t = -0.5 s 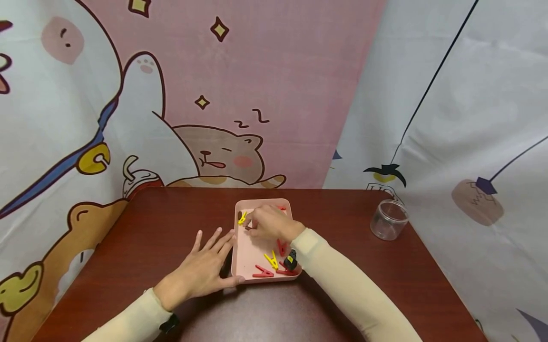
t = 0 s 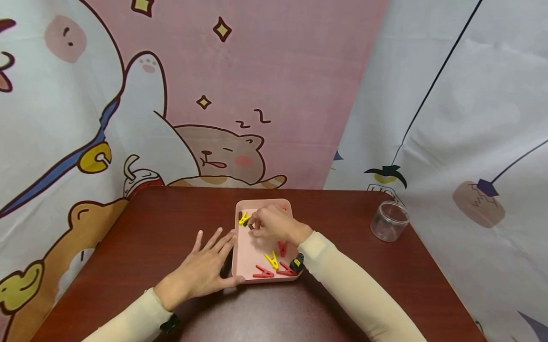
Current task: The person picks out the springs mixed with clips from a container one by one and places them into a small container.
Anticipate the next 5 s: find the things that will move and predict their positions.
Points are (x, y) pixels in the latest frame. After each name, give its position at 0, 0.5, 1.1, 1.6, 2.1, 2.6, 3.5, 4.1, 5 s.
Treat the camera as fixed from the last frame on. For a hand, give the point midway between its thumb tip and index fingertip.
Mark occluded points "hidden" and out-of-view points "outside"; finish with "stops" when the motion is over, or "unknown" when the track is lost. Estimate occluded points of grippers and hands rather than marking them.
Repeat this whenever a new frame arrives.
small brown spring: (252, 227) (255, 228) (261, 228) (268, 226) (276, 224) (283, 221) (303, 218) (319, 211) (348, 204)
right hand: (256, 230) (259, 232) (266, 233) (273, 231) (279, 229) (287, 226) (308, 222) (324, 214) (352, 208)

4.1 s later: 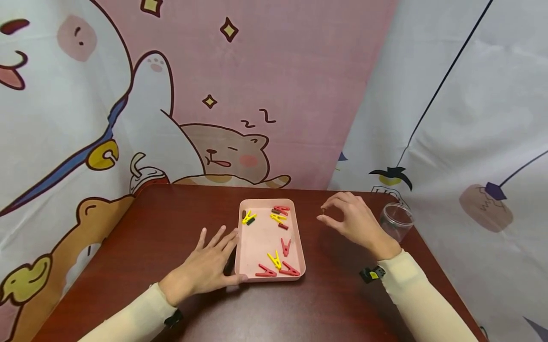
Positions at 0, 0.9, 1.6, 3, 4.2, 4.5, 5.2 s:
small brown spring: (323, 212) (352, 205) (367, 203) (391, 203) hidden hidden hidden
right hand: (327, 215) (356, 210) (371, 207) (397, 206) (403, 208) (404, 203) (389, 200)

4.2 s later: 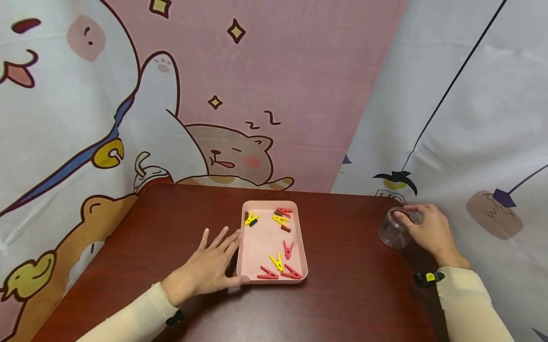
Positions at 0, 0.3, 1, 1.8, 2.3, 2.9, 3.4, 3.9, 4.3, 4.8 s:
right hand: (407, 213) (408, 208) (393, 204) (356, 206) (324, 206) (292, 206) (277, 205) (265, 208) (257, 211) (253, 215)

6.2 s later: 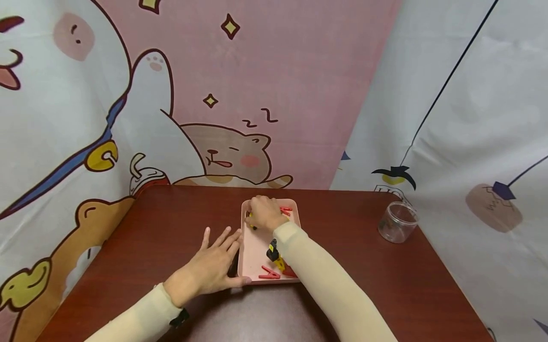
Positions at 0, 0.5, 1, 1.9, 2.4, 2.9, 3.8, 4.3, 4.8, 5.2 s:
small brown spring: (247, 214) (253, 212) (263, 209) (275, 210) (282, 214) (287, 216) (303, 217) (315, 217) (331, 215) (342, 211)
right hand: (254, 217) (258, 215) (269, 212) (279, 214) (287, 217) (292, 220) (309, 221) (320, 221) (337, 218) (348, 215)

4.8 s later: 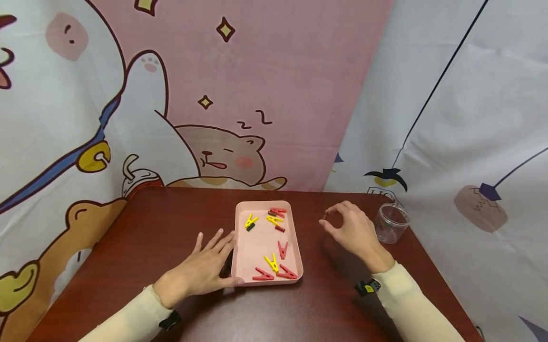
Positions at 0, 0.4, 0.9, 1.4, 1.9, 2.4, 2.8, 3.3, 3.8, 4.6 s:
small brown spring: (325, 216) (335, 212) (351, 208) (368, 202) (385, 199) (392, 203) (395, 205) hidden hidden hidden
right hand: (331, 219) (341, 216) (358, 212) (376, 207) (392, 203) (399, 207) (401, 209) (401, 210) (402, 204) (390, 200)

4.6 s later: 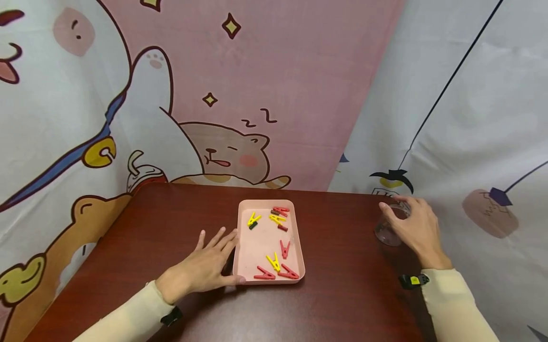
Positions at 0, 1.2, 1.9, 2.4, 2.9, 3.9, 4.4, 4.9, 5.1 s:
right hand: (395, 203) (362, 205) (334, 209) (314, 214) (302, 218) (288, 227) (289, 233) stops

